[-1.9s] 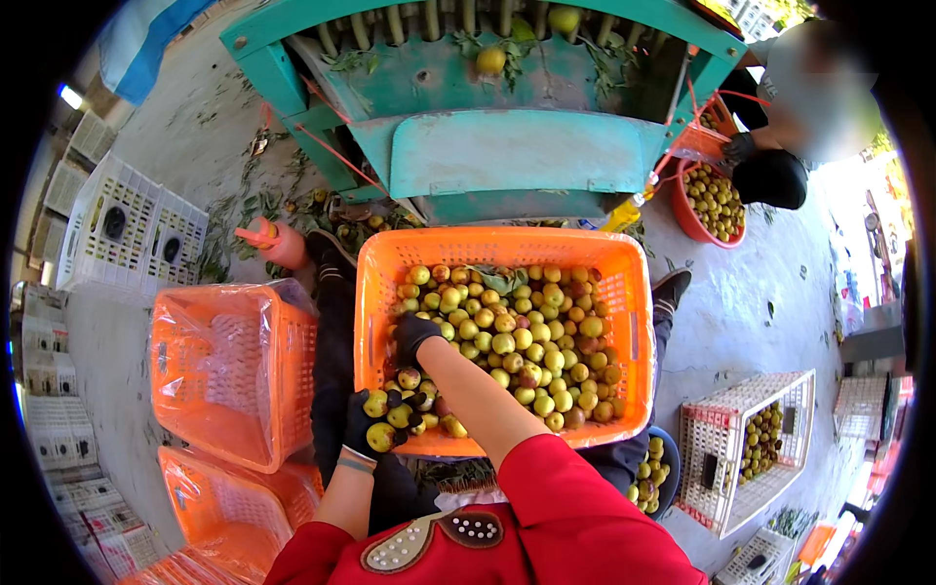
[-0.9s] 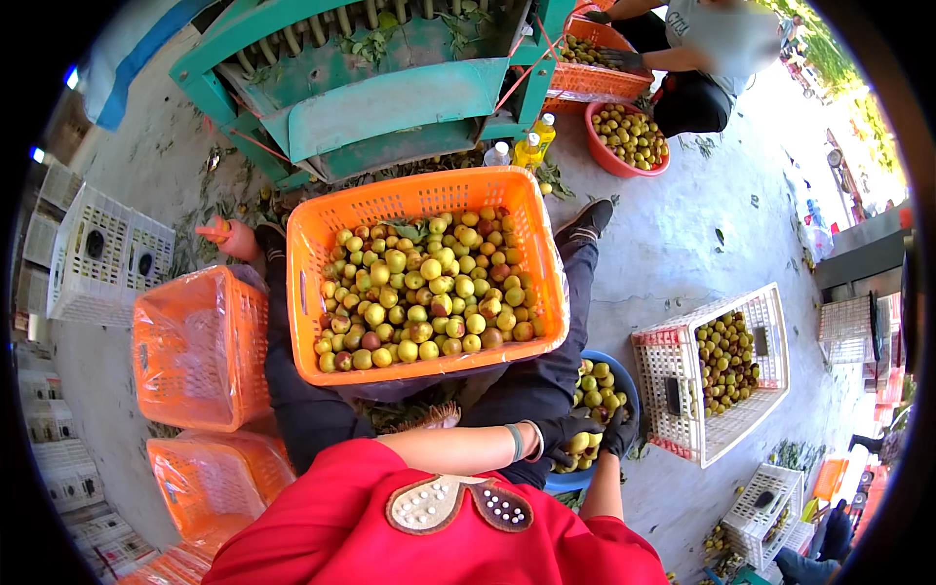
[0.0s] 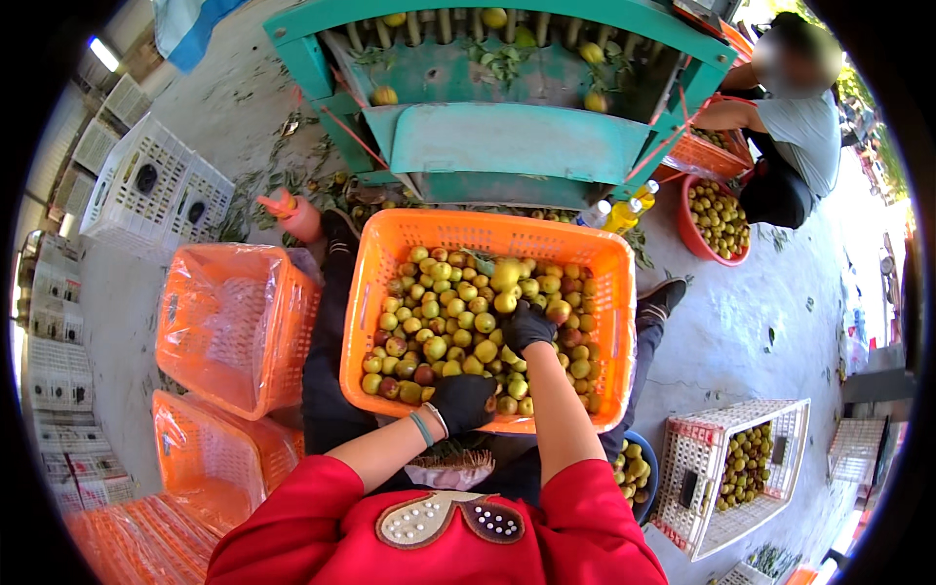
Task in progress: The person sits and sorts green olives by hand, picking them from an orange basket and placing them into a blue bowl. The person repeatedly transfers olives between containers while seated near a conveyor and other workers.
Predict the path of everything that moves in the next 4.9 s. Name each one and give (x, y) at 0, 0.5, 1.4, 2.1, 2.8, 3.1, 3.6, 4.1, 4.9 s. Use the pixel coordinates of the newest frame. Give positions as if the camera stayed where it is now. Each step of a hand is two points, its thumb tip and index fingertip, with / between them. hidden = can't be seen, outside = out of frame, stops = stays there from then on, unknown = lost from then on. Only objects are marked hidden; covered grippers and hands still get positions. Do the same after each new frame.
plastic-lined orange basket: (237, 328) (237, 328) (237, 328) (237, 328) (237, 328) (227, 321) (242, 316) (270, 299) (276, 305)
left hand: (495, 411)/(490, 392) (441, 349)/(439, 339) (525, 436)/(527, 396) (457, 440)/(456, 412) (283, 349)/(276, 324) (276, 275)/(266, 266) (302, 306)/(298, 327) (369, 297)/(355, 307) (377, 306)/(353, 292)
right hand: (506, 323)/(521, 305) (495, 369)/(493, 352) (529, 402)/(487, 398) (594, 510)/(609, 509) (651, 460)/(669, 460) (616, 385)/(649, 373) (619, 370)/(631, 373) (619, 364)/(636, 361) (620, 353)/(641, 346)

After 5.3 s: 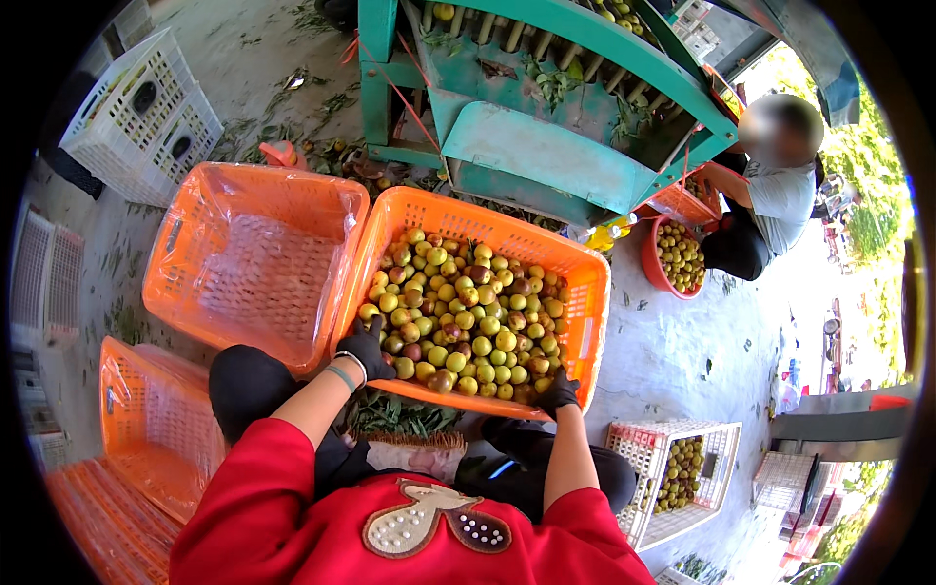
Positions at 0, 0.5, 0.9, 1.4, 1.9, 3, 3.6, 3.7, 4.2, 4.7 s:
left hand: (384, 373)/(374, 316) (442, 326)/(430, 273) (453, 267)/(443, 264) (460, 246)/(448, 248) (405, 264)/(409, 278) (453, 348)/(439, 294) (400, 318)/(401, 282) (405, 325)/(403, 286) (416, 341)/(418, 302) (430, 298)/(428, 278)
right hand: (529, 401)/(563, 362) (522, 377)/(554, 333) (518, 375)/(523, 332) (476, 404)/(480, 375) (471, 386)/(478, 371) (551, 344)/(554, 325) (505, 347)/(507, 329) (498, 347)/(501, 330) (612, 381)/(618, 369) (608, 359)/(614, 348)

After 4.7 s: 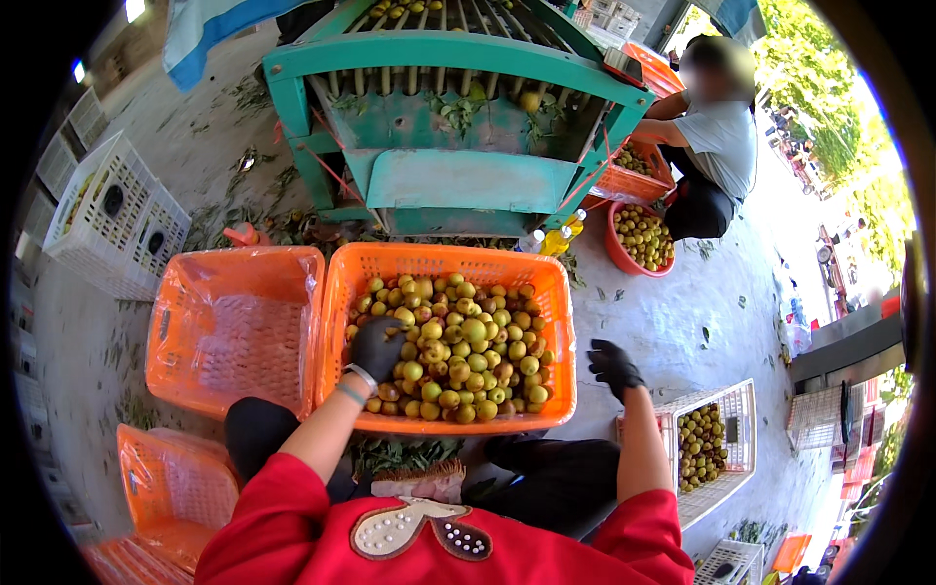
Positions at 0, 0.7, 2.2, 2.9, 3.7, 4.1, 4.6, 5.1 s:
orange basket full of olives: (446, 339) (442, 345) (617, 336) (602, 340) (621, 332) (629, 336) stops
plastic-lined orange basket: (237, 331) (238, 330) (476, 317) (462, 318) (449, 319) stops
blue bowl: hidden hidden (568, 505) (568, 505) (568, 505) (551, 511) (546, 523) (575, 524)
left hand: (400, 337)/(395, 320) (325, 336)/(307, 333) (550, 331)/(536, 324) (547, 331)/(532, 322) (569, 356)/(554, 315) (578, 486)/(565, 456) (534, 488)/(529, 472) (569, 484)/(562, 479)
right hand: (589, 355)/(594, 344) (513, 335)/(518, 329) (729, 387)/(738, 373) (679, 338)/(679, 347) (660, 439)/(675, 434) (561, 543)/(556, 551) (564, 547)/(554, 557) (595, 562)/(582, 573)

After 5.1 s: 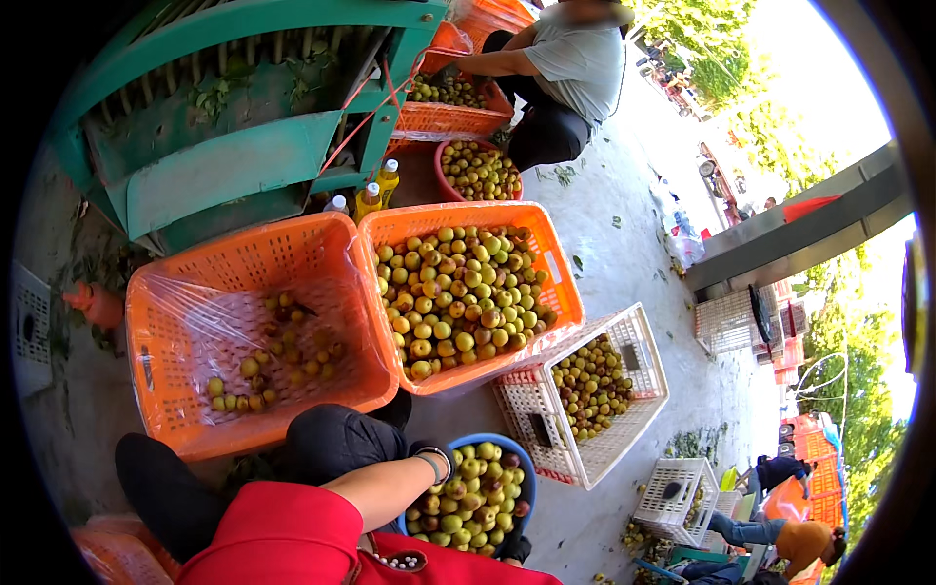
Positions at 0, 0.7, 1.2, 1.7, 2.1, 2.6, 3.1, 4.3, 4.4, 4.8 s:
blue bowl: (468, 497) (566, 393) (530, 432) (482, 463) (464, 478) (453, 469) stops
left hand: (446, 460)/(439, 455) (471, 374)/(481, 376) (469, 372)/(461, 385) (476, 418)/(461, 414) (480, 442)/(465, 440) (470, 310)/(464, 273) (454, 354)/(465, 332) (300, 394)/(309, 381) (196, 412)/(192, 393) outside
right hand: (513, 521)/(506, 533) (630, 336)/(644, 344) (596, 440)/(601, 446) (515, 489)/(516, 498) (494, 492)/(499, 493) (491, 274)/(496, 257) (515, 291)/(531, 279) (490, 324)/(499, 314) (491, 322)/(507, 312) (419, 348)/(452, 331)

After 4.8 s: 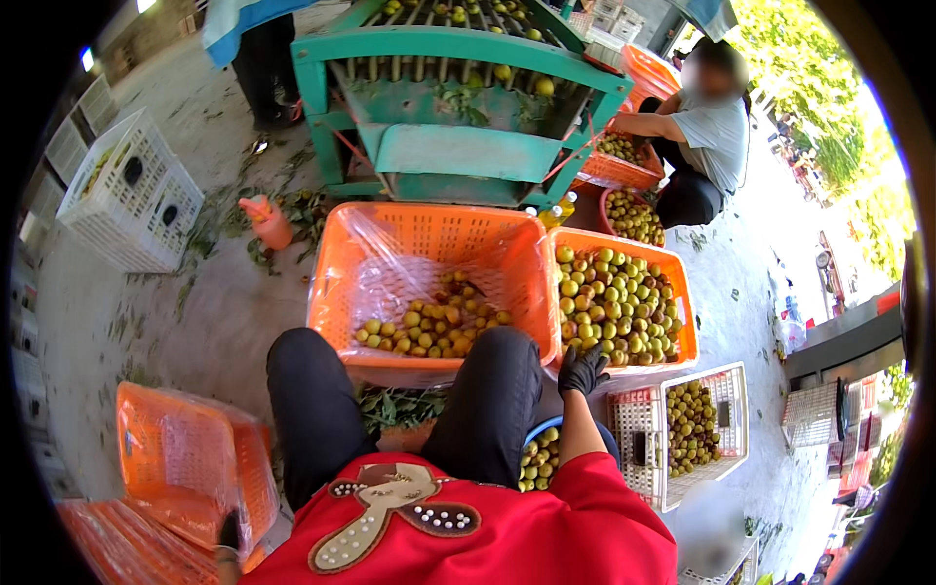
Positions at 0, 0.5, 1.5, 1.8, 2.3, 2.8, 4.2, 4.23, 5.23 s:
plastic-lined orange basket: (193, 461) (182, 454) (197, 412) (210, 342) (228, 304) (229, 306) (224, 311) (223, 314) (216, 307)
left hand: (229, 509)/(204, 504) (258, 467)/(235, 451) (245, 491)/(226, 482) (250, 415)/(231, 407) (227, 371)/(224, 380) (156, 354)/(163, 364) (147, 362)/(149, 368) (146, 366)/(149, 371) (230, 371)/(219, 361)
right hand: (569, 348)/(597, 342) (580, 313)/(599, 298) (525, 313)/(538, 283) (530, 312)/(545, 287) (284, 355)/(271, 337) (280, 387)/(283, 378) (262, 371)/(265, 365) (261, 372)/(264, 366) (264, 363)/(253, 340)

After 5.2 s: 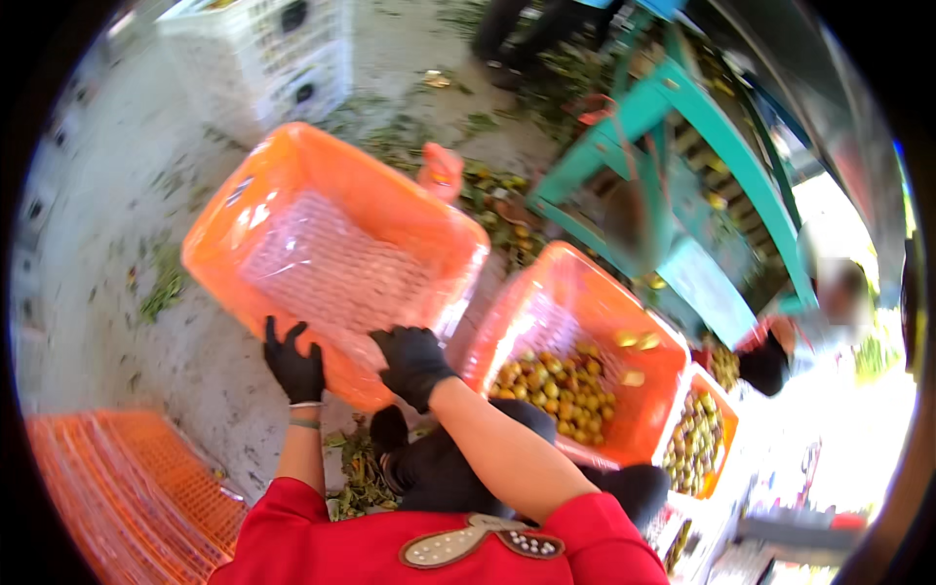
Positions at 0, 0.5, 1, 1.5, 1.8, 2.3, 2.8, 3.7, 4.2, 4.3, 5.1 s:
plastic-lined orange basket: (336, 260) (333, 250) (364, 266) stops
pair of green olives: hidden hidden hidden hidden hidden hidden hidden hidden (585, 442) (583, 444) (605, 418)
pair of green olives: hidden hidden hidden hidden hidden hidden hidden hidden hidden (512, 414) (578, 407)
left hand: (314, 345)/(303, 326) (296, 326)/(287, 306) (540, 346)/(548, 332) (560, 436)/(565, 435) (528, 369)/(544, 352) (465, 353)/(487, 334) (455, 406)/(445, 402) (484, 363)/(477, 356) (515, 415)/(519, 408) (509, 420)/(511, 409) (589, 404)/(582, 396)
right hand: (386, 371)/(378, 333) (655, 469)/(691, 455) (643, 495)/(653, 488) (604, 463)/(609, 455) (584, 458)/(587, 439) (559, 422)/(555, 411) (582, 375)/(579, 371) (580, 451)/(587, 454) (586, 450)/(576, 448) (586, 452)/(575, 451) (616, 394)/(586, 410)

